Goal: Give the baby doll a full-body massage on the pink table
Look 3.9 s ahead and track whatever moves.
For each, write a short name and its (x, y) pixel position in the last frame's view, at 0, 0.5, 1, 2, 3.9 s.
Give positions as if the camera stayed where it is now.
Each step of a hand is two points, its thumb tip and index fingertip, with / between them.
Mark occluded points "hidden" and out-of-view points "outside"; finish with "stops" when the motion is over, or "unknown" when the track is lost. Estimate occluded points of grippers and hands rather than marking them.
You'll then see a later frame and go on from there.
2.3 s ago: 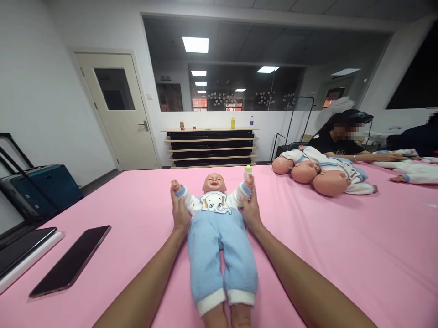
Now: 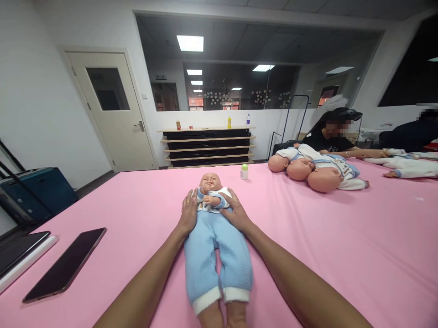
left hand: (195, 199)/(197, 189) (180, 200)/(177, 195) (191, 197)/(185, 186) (183, 196)/(179, 185) (163, 200)/(163, 197)

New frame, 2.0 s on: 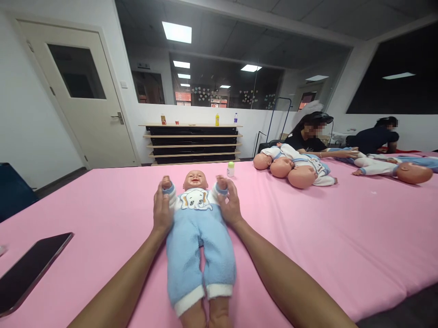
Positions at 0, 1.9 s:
left hand: (166, 194)/(162, 182) (144, 199)/(143, 196)
right hand: (220, 195)/(227, 179) (240, 190)/(245, 182)

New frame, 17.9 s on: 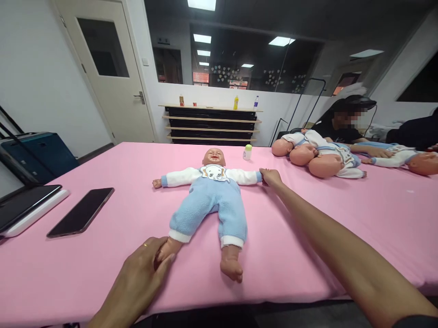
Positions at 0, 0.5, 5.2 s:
left hand: (171, 254)/(170, 245) (200, 203)/(198, 191) (172, 256)/(174, 240)
right hand: (261, 170)/(263, 175) (235, 155)/(240, 157) (261, 162)/(261, 171)

